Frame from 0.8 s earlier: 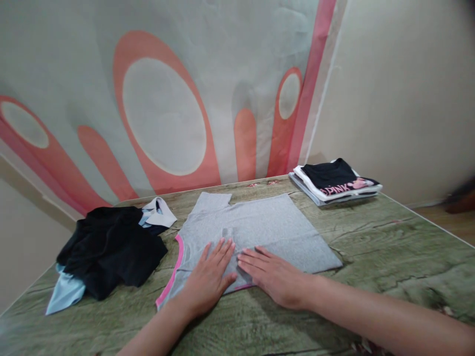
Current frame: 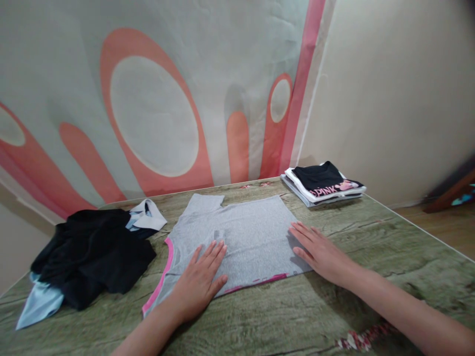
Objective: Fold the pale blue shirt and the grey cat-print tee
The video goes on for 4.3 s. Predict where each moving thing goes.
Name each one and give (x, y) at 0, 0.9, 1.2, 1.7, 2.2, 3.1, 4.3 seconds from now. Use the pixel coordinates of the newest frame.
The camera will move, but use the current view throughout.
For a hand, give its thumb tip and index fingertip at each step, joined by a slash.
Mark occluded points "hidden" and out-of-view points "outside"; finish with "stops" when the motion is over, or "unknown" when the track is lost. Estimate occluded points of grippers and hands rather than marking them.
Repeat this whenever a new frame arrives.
grey T-shirt with pink collar: (239, 242) (244, 250) (245, 251) (245, 251) (239, 247) (230, 277) (232, 257)
left hand: (226, 279)/(228, 250) (217, 276)/(221, 245) (211, 229)/(202, 221) (215, 207)/(209, 204) (262, 206)/(264, 200) (194, 283)/(192, 254) (265, 208)/(266, 200)
right hand: (296, 250)/(289, 230) (290, 239)/(287, 225) (296, 241)/(292, 233) (284, 262)/(286, 265) (213, 352)/(217, 330) (247, 234)/(239, 220) (273, 202)/(266, 199)

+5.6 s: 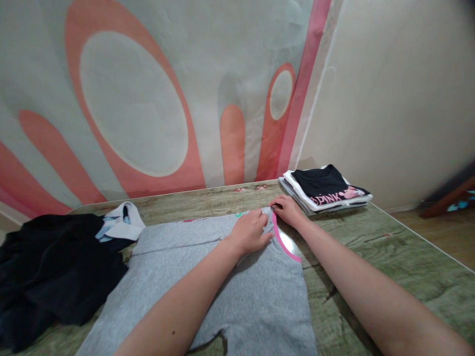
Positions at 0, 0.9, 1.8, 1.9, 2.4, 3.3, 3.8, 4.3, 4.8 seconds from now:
left hand: (272, 236)/(267, 226) (269, 228)/(271, 228) (259, 225)/(264, 215) (260, 227)/(265, 214) (255, 222)/(258, 211) (249, 223)/(256, 221) stops
right hand: (276, 207)/(270, 207) (274, 208)/(268, 207) (267, 213)/(264, 214) (268, 216)/(264, 217) (269, 220)/(261, 223) (285, 246)/(279, 257) unknown

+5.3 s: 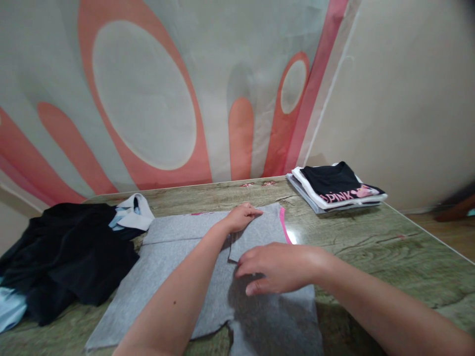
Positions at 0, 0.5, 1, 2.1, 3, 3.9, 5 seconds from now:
left hand: (254, 218)/(264, 215) (258, 221)/(266, 215) (259, 222)/(266, 213) (224, 252)/(239, 246) (227, 263)/(240, 259) (228, 265)/(240, 261) (235, 265)/(240, 260)
right hand: (248, 291)/(241, 280) (265, 237)/(263, 227) (274, 226)/(278, 223) (271, 260)/(261, 256) (246, 272)/(235, 256) (256, 271)/(247, 245) (296, 274)/(282, 264)

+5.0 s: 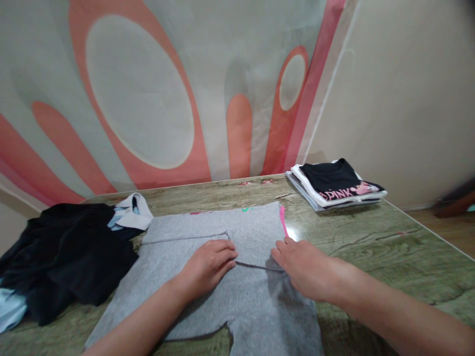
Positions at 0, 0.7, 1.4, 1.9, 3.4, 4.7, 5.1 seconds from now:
right hand: (295, 272)/(281, 262) (290, 255)/(287, 257) (287, 246)/(269, 234) (280, 229)/(276, 231) (263, 221)/(262, 222) stops

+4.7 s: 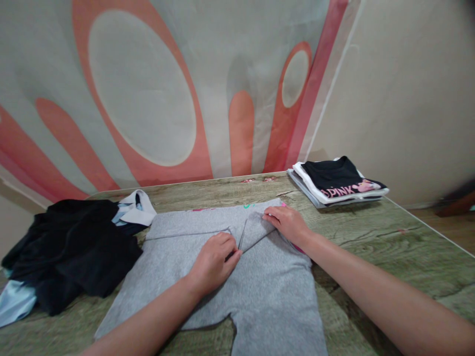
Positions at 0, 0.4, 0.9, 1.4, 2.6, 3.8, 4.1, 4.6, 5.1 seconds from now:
grey T-shirt with pink collar: (226, 274) (227, 275) (226, 272) (225, 270) (227, 265) (224, 268) (227, 264) stops
left hand: (241, 252)/(237, 259) (239, 251)/(235, 258) (250, 273)/(258, 244) unknown
right hand: (265, 218)/(265, 217) (264, 218)/(266, 218) (265, 217)/(266, 217) (263, 228)/(257, 215) (270, 233)/(268, 234) (255, 239)/(252, 217) (259, 234)/(257, 212) (264, 216)/(256, 204) (269, 218)/(263, 217)

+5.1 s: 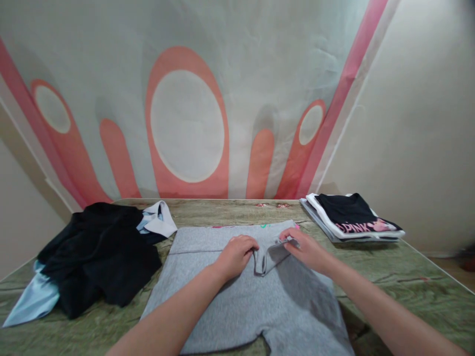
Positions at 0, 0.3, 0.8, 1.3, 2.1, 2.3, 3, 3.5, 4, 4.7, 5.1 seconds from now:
left hand: (251, 253)/(260, 251) (253, 253)/(261, 254) (258, 258)/(262, 260) (259, 263)/(262, 264) (266, 262)/(267, 267) (267, 264)/(267, 268) (261, 264)/(271, 254) (260, 266)/(270, 255) (258, 271)/(260, 282) (258, 276)/(258, 290) (258, 276)/(257, 289)
right hand: (288, 244)/(282, 242) (320, 283)/(312, 281) (268, 279)/(265, 280) (270, 275)/(265, 276) (275, 271)/(269, 250) (283, 259)/(279, 262) (273, 260)/(274, 238) (297, 270)/(295, 248) (336, 283)/(320, 280) (319, 273)/(310, 276) (320, 274)/(309, 269)

